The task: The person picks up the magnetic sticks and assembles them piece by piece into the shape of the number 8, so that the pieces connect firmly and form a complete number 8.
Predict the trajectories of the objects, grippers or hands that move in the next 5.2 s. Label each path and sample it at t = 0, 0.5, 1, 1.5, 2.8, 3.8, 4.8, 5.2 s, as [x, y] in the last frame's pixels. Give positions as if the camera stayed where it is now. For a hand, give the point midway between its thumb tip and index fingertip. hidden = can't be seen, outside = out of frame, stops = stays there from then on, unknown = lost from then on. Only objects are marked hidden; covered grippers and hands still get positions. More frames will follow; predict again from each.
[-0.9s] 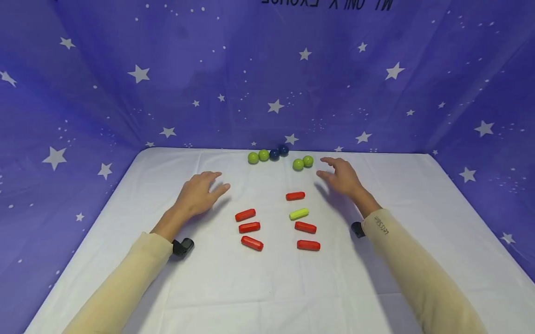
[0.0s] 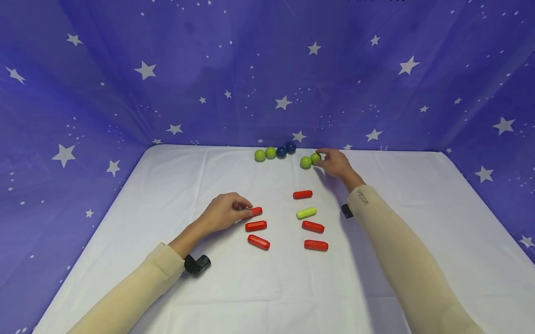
red magnetic stick: [252, 212] [253, 212] [253, 212] [253, 212] [253, 211] [274, 188] stops
green magnetic ball: [315, 159] [317, 160] [317, 160] [315, 162] [292, 187] stops
left hand: [251, 212] [250, 213] [250, 214] [250, 214] [250, 213] [273, 189] [276, 188] [271, 178]
right hand: [316, 156] [318, 158] [319, 159] [316, 163] [292, 187] stops

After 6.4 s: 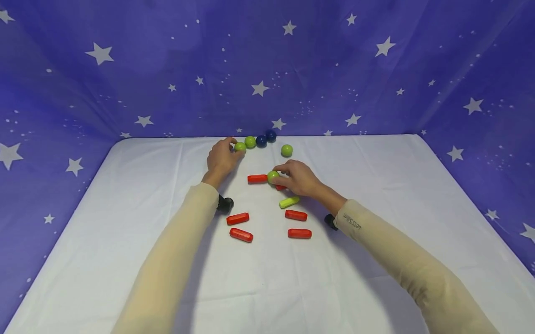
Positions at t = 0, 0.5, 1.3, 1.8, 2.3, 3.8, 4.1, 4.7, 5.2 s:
green magnetic ball: [240, 148] [234, 161] [241, 180] stops
red magnetic stick: [237, 219] [237, 219] [237, 219] [237, 219] [237, 219] [238, 217] [239, 203] [234, 193] [240, 195]
left hand: [238, 147] [230, 160] [240, 180] [240, 180] [235, 181] [237, 219] [237, 206] [231, 193] [238, 193]

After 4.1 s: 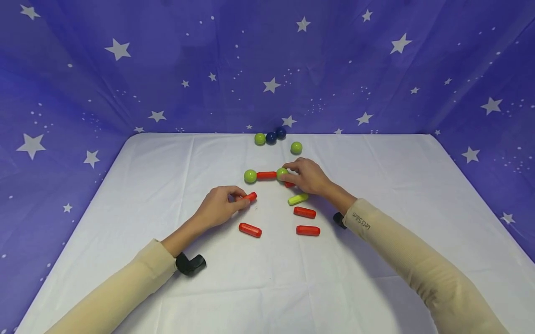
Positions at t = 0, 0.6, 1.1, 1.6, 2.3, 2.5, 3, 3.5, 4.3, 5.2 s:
red magnetic stick: [248, 199] [243, 189] [250, 191] stops
green magnetic ball: [260, 139] [260, 139] [260, 139] [260, 139] [260, 139] [260, 139] [261, 139] [262, 140] [260, 143] [245, 180]
left hand: [246, 201] [241, 189] [248, 189] [247, 189] [250, 144] [256, 138] [259, 137] [259, 139] [258, 140] [243, 180]

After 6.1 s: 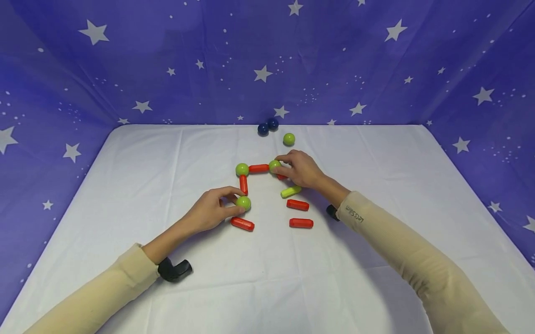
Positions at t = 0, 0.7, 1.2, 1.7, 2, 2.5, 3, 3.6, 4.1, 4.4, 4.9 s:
left hand: [243, 205] [246, 188] [248, 191] [248, 193] [248, 194] [248, 193] [248, 192] [244, 201] stops
right hand: [272, 166] [272, 166] [272, 167] [272, 167] [272, 167] [272, 167] [272, 167] [272, 166] [272, 167] [275, 167] [289, 191]

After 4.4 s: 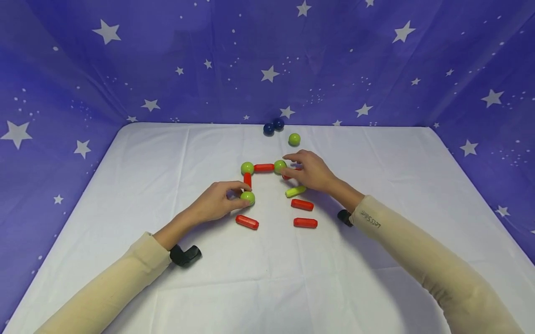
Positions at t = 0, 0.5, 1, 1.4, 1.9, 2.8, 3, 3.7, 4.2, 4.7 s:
yellow-green magnetic stick: [296, 191] [296, 191] [296, 192] [296, 192] [285, 191] [265, 196] stops
right hand: [281, 166] [295, 191] [297, 194] [296, 194] [285, 192] [265, 198] [265, 198] [289, 147] [294, 135] [292, 137]

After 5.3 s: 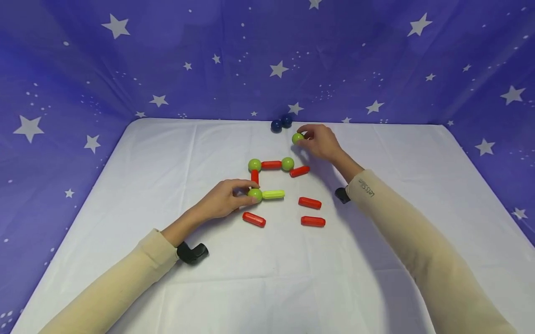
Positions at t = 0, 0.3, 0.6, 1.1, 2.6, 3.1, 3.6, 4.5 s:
green magnetic ball: [298, 139] [299, 153] [296, 178] [293, 192] stops
red magnetic stick: [299, 171] [299, 171] [299, 171] [299, 171] [300, 171] [301, 177] [299, 177] [290, 179]
right hand: [297, 137] [298, 153] [294, 178] [291, 193] [296, 173] [296, 178] [295, 177] [287, 181]

